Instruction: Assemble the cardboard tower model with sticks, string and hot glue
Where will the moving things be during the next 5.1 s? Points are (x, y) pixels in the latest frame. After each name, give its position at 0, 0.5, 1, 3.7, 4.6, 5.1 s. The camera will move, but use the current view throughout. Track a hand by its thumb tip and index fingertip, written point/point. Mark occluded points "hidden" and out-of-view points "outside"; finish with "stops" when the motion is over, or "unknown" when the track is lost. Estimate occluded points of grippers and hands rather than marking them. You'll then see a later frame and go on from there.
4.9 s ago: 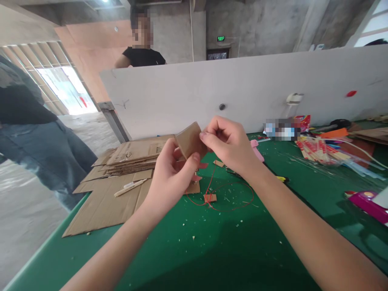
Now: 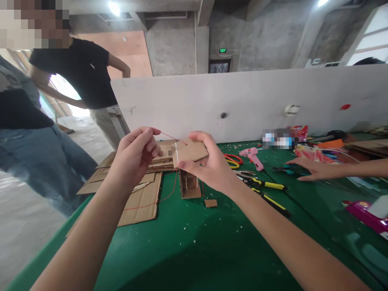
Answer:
small rectangular cardboard panel: (190, 152) (183, 153) (186, 152) (182, 151) (184, 144) (192, 147)
red string: (174, 184) (174, 185) (150, 132) (164, 180) (163, 176) (166, 177)
left hand: (155, 129)/(158, 134) (148, 128)/(149, 131) (132, 119)/(123, 123) (183, 162)/(182, 146) (186, 157)/(179, 140) (193, 160)/(191, 141)

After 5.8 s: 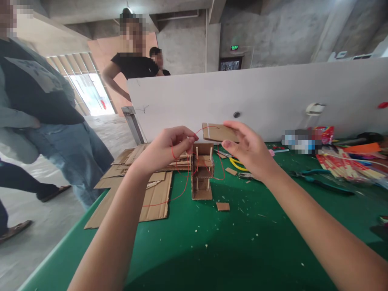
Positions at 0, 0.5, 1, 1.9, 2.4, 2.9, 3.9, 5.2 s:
small rectangular cardboard panel: (219, 133) (221, 131) (219, 134) (224, 131) (223, 132) (218, 137) (206, 145) (205, 148)
red string: (187, 179) (186, 180) (187, 179) (138, 170) (158, 179) (186, 191) (146, 160) hidden
left hand: (198, 139)/(196, 143) (196, 161)/(198, 156) (191, 145)/(189, 148) (140, 125)/(131, 139) unknown
right hand: (221, 142)/(221, 125) (222, 143)/(227, 121) (217, 148)/(225, 124) (224, 143)/(230, 121) (222, 145)/(228, 120) (216, 152)/(222, 124) (207, 155)/(210, 137) (206, 154)/(205, 143)

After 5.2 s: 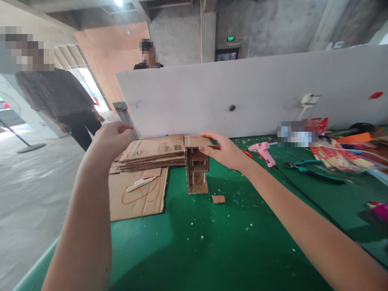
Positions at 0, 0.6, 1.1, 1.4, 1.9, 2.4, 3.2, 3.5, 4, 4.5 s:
right hand: (199, 148)/(198, 137) (199, 149)/(197, 136) (201, 150)/(201, 136) (205, 149)/(200, 137) (208, 143)/(200, 136) (207, 143)/(200, 137) (211, 142)/(200, 137) (212, 141)/(201, 137) (213, 145)/(203, 144) (214, 146)/(207, 148)

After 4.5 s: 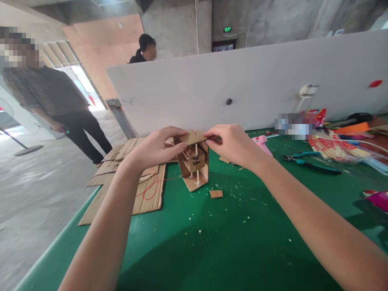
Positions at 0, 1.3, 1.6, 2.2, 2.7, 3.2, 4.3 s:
pink hot glue gun: (261, 143) (261, 143) (261, 143) (261, 143) (261, 143) (261, 142) (238, 122)
left hand: (187, 145)/(191, 136) (188, 147)/(192, 136) (193, 137)/(196, 132) (186, 135)/(193, 130) (184, 135)/(194, 131) (191, 132)/(196, 130) (190, 132)/(195, 131)
right hand: (208, 141)/(201, 143) (206, 148)/(196, 144) (209, 144)/(201, 143) (219, 143)/(216, 140) (253, 138)/(267, 143) (254, 149)/(259, 152) (227, 141)/(242, 146)

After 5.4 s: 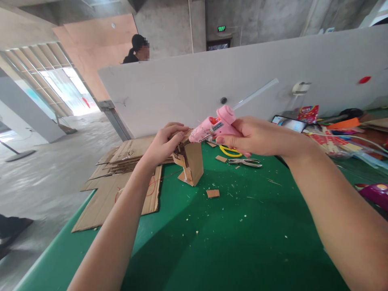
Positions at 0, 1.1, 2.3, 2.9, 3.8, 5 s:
pink hot glue gun: (218, 126) (222, 122) (227, 118) (221, 122) (216, 127) (220, 127)
right hand: (215, 139)/(235, 145) (219, 136)/(237, 142) (220, 131)/(237, 138) (218, 136)/(235, 142) (214, 141)/(229, 145) (217, 140)/(226, 144)

